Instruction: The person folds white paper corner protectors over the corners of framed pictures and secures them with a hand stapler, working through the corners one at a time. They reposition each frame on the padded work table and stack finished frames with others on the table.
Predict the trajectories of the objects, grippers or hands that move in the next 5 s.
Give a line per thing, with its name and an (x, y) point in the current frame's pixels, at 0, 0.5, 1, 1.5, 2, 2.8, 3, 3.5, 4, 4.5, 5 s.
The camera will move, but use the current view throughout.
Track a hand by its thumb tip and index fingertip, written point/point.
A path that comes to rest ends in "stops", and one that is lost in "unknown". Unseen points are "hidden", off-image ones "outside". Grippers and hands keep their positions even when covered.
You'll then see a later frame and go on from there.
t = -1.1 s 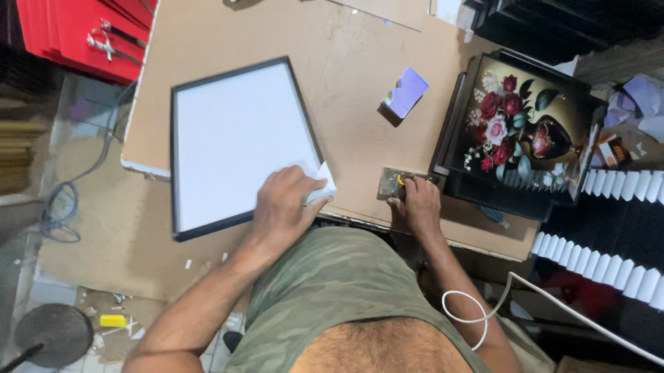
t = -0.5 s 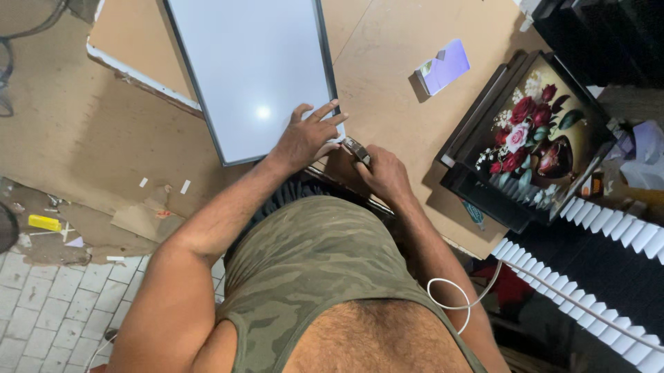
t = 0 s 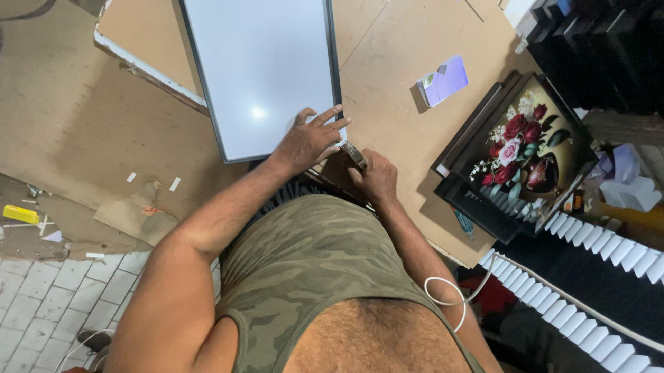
black picture frame with white back: (265, 64) (268, 57) (311, 158) (276, 121) (276, 119) (274, 78) (266, 74) (265, 69) (265, 69) (290, 77) (289, 104)
metal hand stapler with yellow handle: (355, 156) (395, 171) (395, 171) (395, 171) (395, 171) (398, 164) (382, 163) (368, 146) (377, 151) (409, 169) (409, 169)
white paper corner protector: (341, 135) (358, 138) (461, 190) hidden hidden (391, 42) (360, 11) (355, 8) (355, 8) (374, 1) hidden
white paper corner protector: hidden (459, 74) (492, 61) (444, 139) (424, 144) (396, 129) (365, 130) (358, 125) (353, 127) (418, 110) (450, 146)
white paper corner protector: hidden hidden hidden hidden hidden hidden hidden hidden hidden (455, 69) (498, 29)
left hand: (342, 151)/(346, 134) (235, 163)/(244, 159) (353, 199)/(374, 167) (430, 157)/(444, 97) (396, 171)/(397, 146) (387, 157)/(386, 131) (368, 146)/(365, 137) (358, 140)/(365, 125) (331, 149)/(335, 118) (212, 172)/(220, 154) (334, 125)/(368, 60)
right hand: (345, 163)/(358, 158) (427, 93)/(454, 80) (519, 75)/(520, 74) (460, 142)/(481, 133) (433, 153)/(451, 142) (378, 175)/(395, 150) (374, 179)/(389, 159) (361, 157)/(371, 153) (363, 151)/(383, 156) (433, 86)/(441, 76) (522, 76)/(522, 68)

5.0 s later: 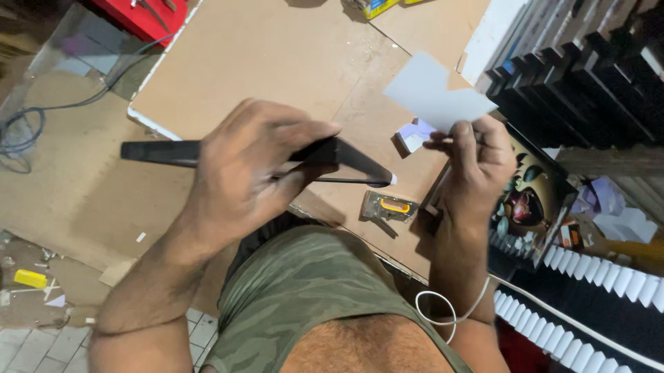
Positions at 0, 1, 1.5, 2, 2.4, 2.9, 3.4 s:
black picture frame with white back: (272, 157) (264, 180) (270, 141) (268, 114) (264, 117) (262, 112) (273, 121)
metal hand stapler with yellow handle: (388, 208) (388, 208) (388, 208) (370, 212) (342, 192) (355, 196) (386, 200)
white paper corner protector: hidden hidden hidden (207, 47) (202, 49) (196, 50) (197, 26)
white paper corner protector: (393, 179) (404, 144) (409, 129) (317, 53) (313, 51) (307, 48) (311, 59)
white paper corner protector: (436, 95) (364, 195) (329, 136) (335, 174) (332, 172) (326, 175) (369, 182)
left hand: (306, 170)/(321, 124) (352, 218)/(352, 180) (326, 158)/(330, 118) (339, 189)/(335, 180) (333, 186)/(336, 173) (310, 195)/(312, 170) (232, 220)/(244, 200)
right hand: (461, 127)/(460, 121) (375, 176)/(365, 178) (391, 186)/(402, 179) (368, 220)/(378, 213) (337, 198)/(349, 195) (342, 196)/(361, 195) (412, 135)/(416, 130)

